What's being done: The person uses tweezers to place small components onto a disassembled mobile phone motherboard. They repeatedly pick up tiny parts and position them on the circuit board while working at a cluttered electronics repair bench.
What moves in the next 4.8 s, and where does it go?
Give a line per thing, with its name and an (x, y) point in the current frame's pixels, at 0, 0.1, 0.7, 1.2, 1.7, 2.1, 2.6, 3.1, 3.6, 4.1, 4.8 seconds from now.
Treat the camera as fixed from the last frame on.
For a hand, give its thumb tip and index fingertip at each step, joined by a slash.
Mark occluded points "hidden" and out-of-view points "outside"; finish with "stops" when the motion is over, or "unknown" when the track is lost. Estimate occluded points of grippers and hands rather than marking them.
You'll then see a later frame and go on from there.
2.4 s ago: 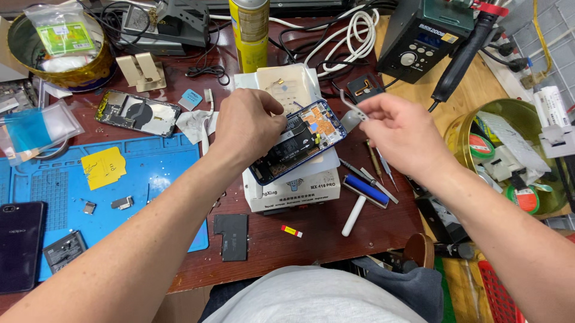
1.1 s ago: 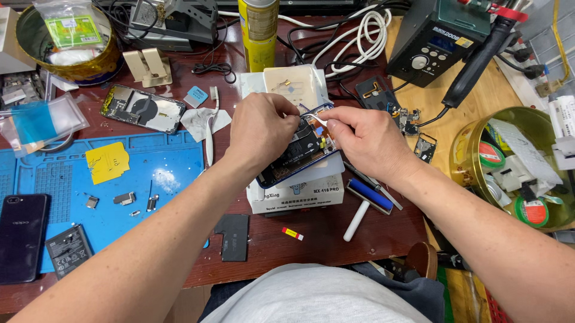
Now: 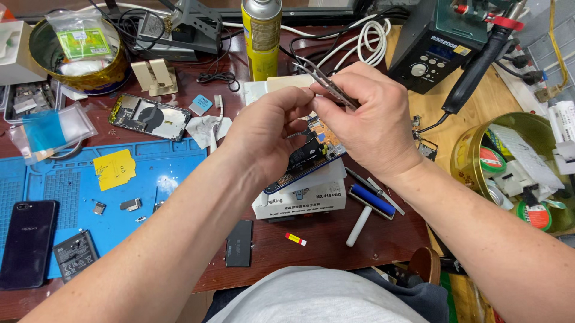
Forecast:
curved metal tweezers: (331, 86) (333, 83) (330, 73) (311, 109) (323, 91) (342, 84) (319, 82) (313, 69) (318, 62) (320, 60) (324, 76)
left hand: (307, 96)/(303, 97) (300, 94)/(305, 95) (300, 100)/(300, 101) (292, 124)/(281, 105) (283, 113)/(289, 106) (287, 117)/(289, 115) (291, 110)/(286, 108) (300, 95)/(298, 97) (292, 89)/(303, 83) (297, 89)/(293, 82) (300, 103)/(285, 91)
right hand: (318, 101)/(317, 87) (319, 97)/(320, 85) (319, 102)/(319, 96) (310, 125)/(309, 116) (315, 112)/(314, 107) (330, 102)/(328, 99) (310, 94)/(307, 87) (308, 88)/(309, 95) (310, 80)/(312, 92) (317, 80)/(310, 85) (318, 95)/(317, 100)

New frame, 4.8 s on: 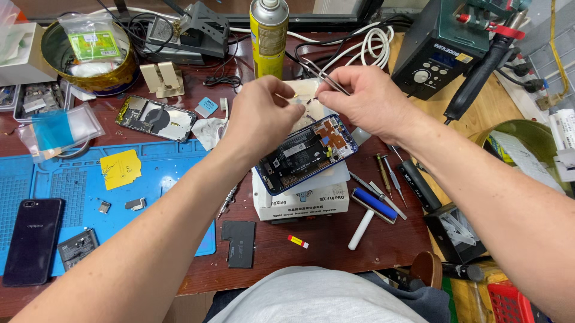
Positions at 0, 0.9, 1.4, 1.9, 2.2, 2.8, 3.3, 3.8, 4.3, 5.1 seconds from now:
curved metal tweezers: (328, 79) (351, 91) (343, 93) (361, 95) (348, 113) (341, 121) (340, 117) (342, 122) (348, 103) (347, 114)
opened blue phone frame with battery: (305, 153) (316, 153) (322, 151) (330, 152) (327, 155) (325, 155) (325, 154) (325, 152) (323, 151) (304, 153)
left hand: (304, 105)/(290, 94) (306, 149)/(297, 137) (307, 151)/(304, 140) (313, 157)/(311, 153) (313, 158)/(310, 154) (311, 155)/(314, 138) (309, 153)/(320, 136) (307, 150)/(321, 130) (305, 148)/(307, 130) (294, 148)/(301, 130)
right hand: (322, 97)/(321, 102) (342, 106)/(340, 102) (335, 111)/(331, 108) (354, 115)/(349, 112) (346, 130)/(342, 126) (336, 136)/(330, 128) (338, 131)/(330, 123) (343, 136)/(328, 125) (339, 116)/(336, 106) (341, 126)/(340, 120)

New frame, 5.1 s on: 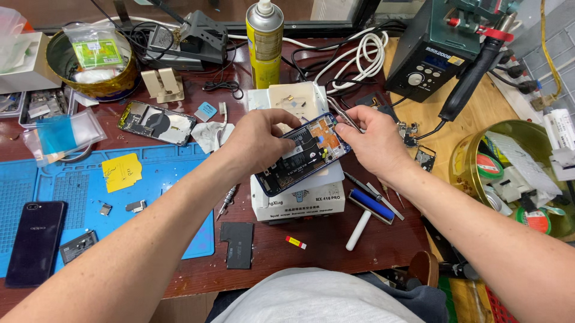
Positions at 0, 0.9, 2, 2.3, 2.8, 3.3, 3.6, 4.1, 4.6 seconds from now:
curved metal tweezers: (344, 115) (366, 123) hidden hidden hidden hidden hidden hidden hidden
tiny dark phone component: (304, 103) (304, 103) (304, 103) (304, 103) (308, 104) (301, 128) (299, 131) (296, 136) (296, 135)
left hand: (292, 148)/(299, 131) (284, 137)/(297, 133) (284, 142)/(297, 134) (286, 139)/(299, 132) (285, 141)/(300, 134) (283, 143)/(300, 131) (285, 142)/(299, 132) (295, 138)/(293, 133) (296, 136)/(291, 131)
right hand: (338, 127)/(337, 121) (360, 111)/(361, 111) (321, 108)/(320, 103) (328, 109)/(327, 105) (315, 104)/(315, 99) (309, 130)/(307, 126) (307, 132)/(305, 127) stops

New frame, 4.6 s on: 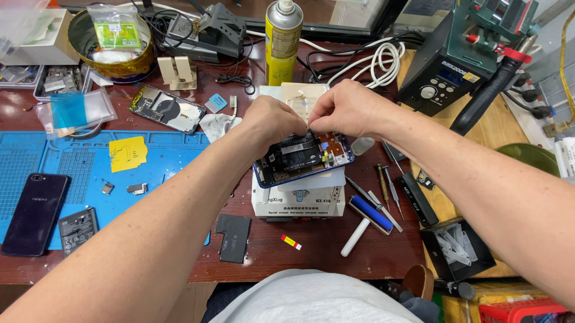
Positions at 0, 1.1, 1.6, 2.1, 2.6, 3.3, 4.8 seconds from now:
tiny dark phone component: (308, 129) (307, 130) (308, 130) (307, 129) (311, 114) (319, 92) (308, 127)
left hand: (305, 132)/(301, 127) (305, 132)/(302, 128) (300, 137)/(303, 131) (299, 135)/(300, 127) (298, 136)/(298, 128) (303, 108)/(300, 108) (291, 135)/(304, 128)
right hand: (314, 129)/(315, 128) (313, 131)/(314, 129) (317, 133)/(313, 125) (311, 129)/(313, 129) (310, 130)/(311, 127) (324, 87)/(324, 91) (313, 128)/(313, 125)

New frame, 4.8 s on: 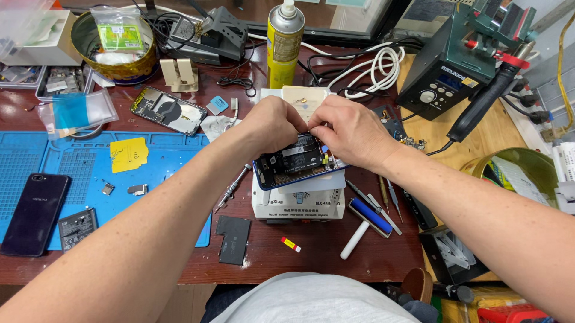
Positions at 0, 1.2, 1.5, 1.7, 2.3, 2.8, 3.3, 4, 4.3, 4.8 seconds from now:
tiny dark phone component: (309, 131) (309, 133) (315, 125) (312, 127) (312, 128) (313, 128) (307, 134) (310, 132) (312, 128) (322, 127)
left hand: (292, 139)/(305, 132) (299, 131)/(296, 129) (300, 130)/(296, 129) (303, 133)/(295, 130) (303, 137)/(294, 130) (303, 135)/(295, 127) (300, 138)/(299, 132) (307, 136)/(298, 129) (305, 134)/(295, 130) (301, 129)/(297, 127)
right hand: (314, 132)/(315, 129) (316, 133)/(316, 129) (320, 133)/(323, 129) (316, 135)/(323, 131) (316, 135)/(320, 134) (317, 136)/(320, 134) (314, 136)/(320, 135) (315, 135)/(319, 132) (317, 133)/(319, 131) (326, 133)/(324, 127)

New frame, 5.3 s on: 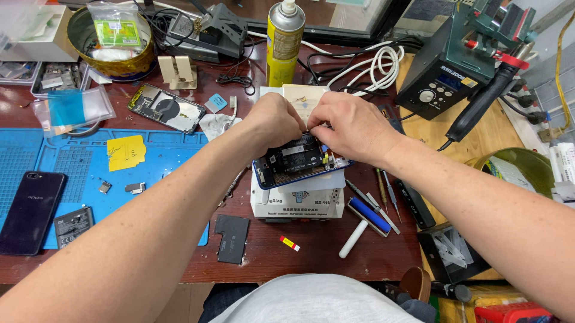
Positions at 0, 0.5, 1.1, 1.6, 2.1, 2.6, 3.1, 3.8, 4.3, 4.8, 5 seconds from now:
right hand: (315, 132)/(315, 128) (314, 134)/(315, 128) (315, 136)/(313, 131) (310, 130)/(310, 127) (333, 110)/(331, 108) (315, 128)/(310, 106) (313, 131)/(303, 111) (315, 132)/(301, 116) (321, 125)/(318, 121) (316, 132)/(318, 131) (317, 132)/(320, 131)

